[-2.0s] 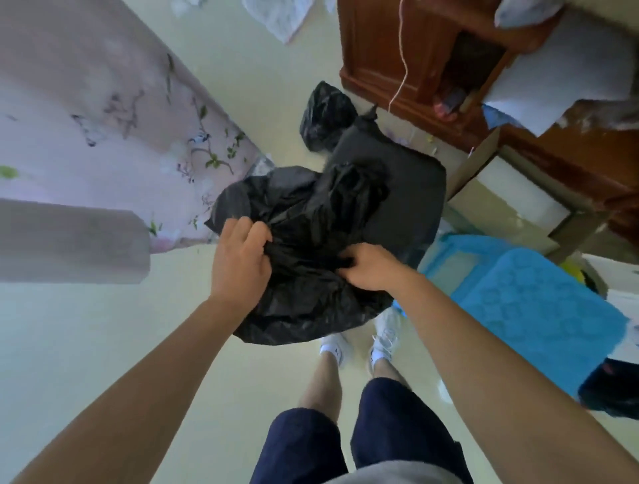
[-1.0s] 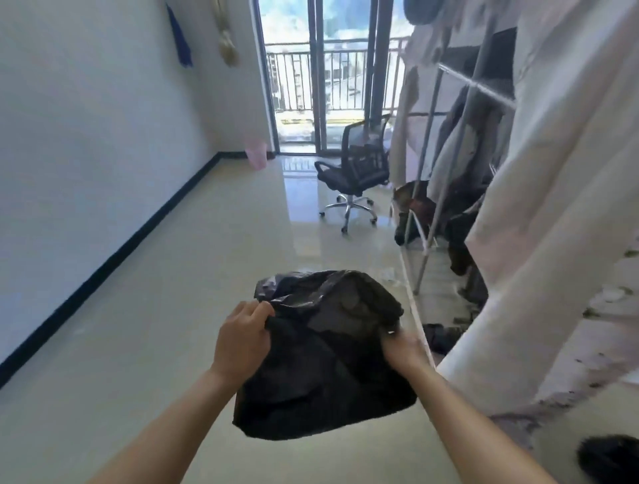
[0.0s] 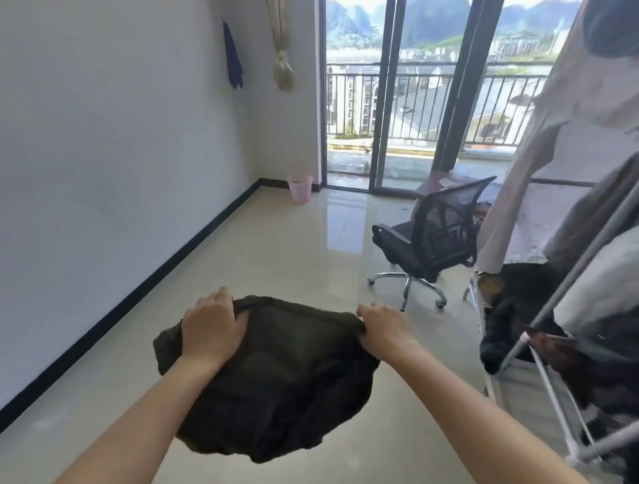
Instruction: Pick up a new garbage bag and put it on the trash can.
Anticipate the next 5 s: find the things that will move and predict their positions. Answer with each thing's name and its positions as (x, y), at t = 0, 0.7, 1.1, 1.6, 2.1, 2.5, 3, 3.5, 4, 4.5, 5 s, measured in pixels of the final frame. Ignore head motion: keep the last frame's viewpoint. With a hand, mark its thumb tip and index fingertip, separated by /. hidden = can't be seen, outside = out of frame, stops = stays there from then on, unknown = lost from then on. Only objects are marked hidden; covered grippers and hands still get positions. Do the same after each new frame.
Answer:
black garbage bag: (275, 374) (289, 196) (299, 155) (296, 145) (296, 132) (298, 126) (292, 131) (298, 147) (296, 173) (298, 182) (299, 188)
left hand: (245, 308)/(230, 311) (281, 155)/(273, 161) (293, 130)/(285, 129) (290, 127)/(286, 128) (291, 116)/(290, 115) (280, 117)/(280, 118) (281, 125)/(282, 128) (287, 149)/(287, 147) (292, 174)/(288, 174) (295, 183)/(294, 184) (295, 189)/(294, 189)
right hand: (363, 329)/(361, 318) (329, 180)/(324, 171) (328, 143)/(323, 135) (308, 138)/(315, 130) (320, 134)/(321, 138) (304, 120)/(309, 121) (311, 123)/(310, 125) (309, 149)/(310, 145) (302, 174)/(304, 175) (302, 182)/(303, 182) (304, 188)/(305, 189)

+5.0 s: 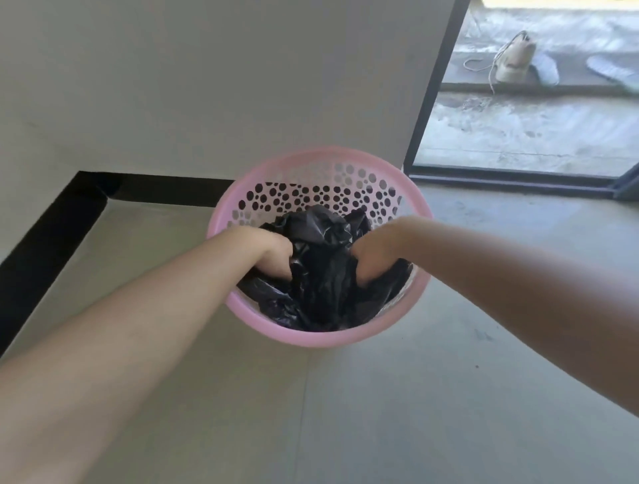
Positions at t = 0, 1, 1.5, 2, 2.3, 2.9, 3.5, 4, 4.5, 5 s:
black garbage bag: (321, 271) (318, 229) (319, 236) (323, 229) (320, 182) (314, 185) (303, 190) (321, 193) (328, 195) (336, 190)
pink perforated trash can: (319, 247) (319, 247) (326, 290) (329, 283) (323, 251) (314, 258) (309, 273) (311, 285) (319, 286) (338, 278)
left hand: (292, 279)/(284, 268) (225, 126)/(221, 151) (249, 194)/(252, 203) (278, 176)/(268, 186) (258, 166)/(255, 164) (230, 156)/(199, 145) (241, 171)/(213, 207) (245, 205)/(230, 222) (291, 251)/(237, 189) (289, 268)/(287, 202)
right hand: (361, 284)/(371, 283) (338, 187)/(318, 180) (347, 185)/(341, 142) (359, 166)/(358, 139) (375, 158)/(389, 121) (415, 194)/(409, 189) (355, 194)/(346, 183) (366, 266)/(356, 255) (387, 268)/(362, 268) (408, 216)/(397, 233)

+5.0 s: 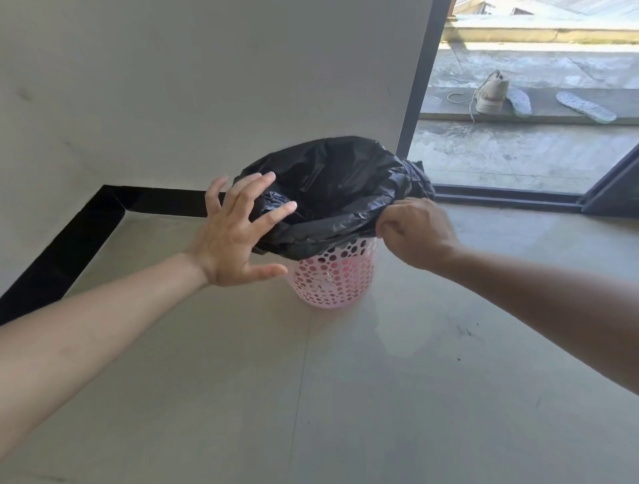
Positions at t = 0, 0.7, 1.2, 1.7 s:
black garbage bag: (329, 197) (318, 201) (311, 205) (312, 206)
pink perforated trash can: (332, 271) (311, 281) stops
left hand: (290, 255)/(289, 205) (302, 248)/(297, 223) (249, 221)/(241, 176) (295, 244)/(279, 223)
right hand: (388, 218)/(381, 233) (405, 154)/(405, 139) (352, 210)/(387, 163) (331, 244)/(338, 212)

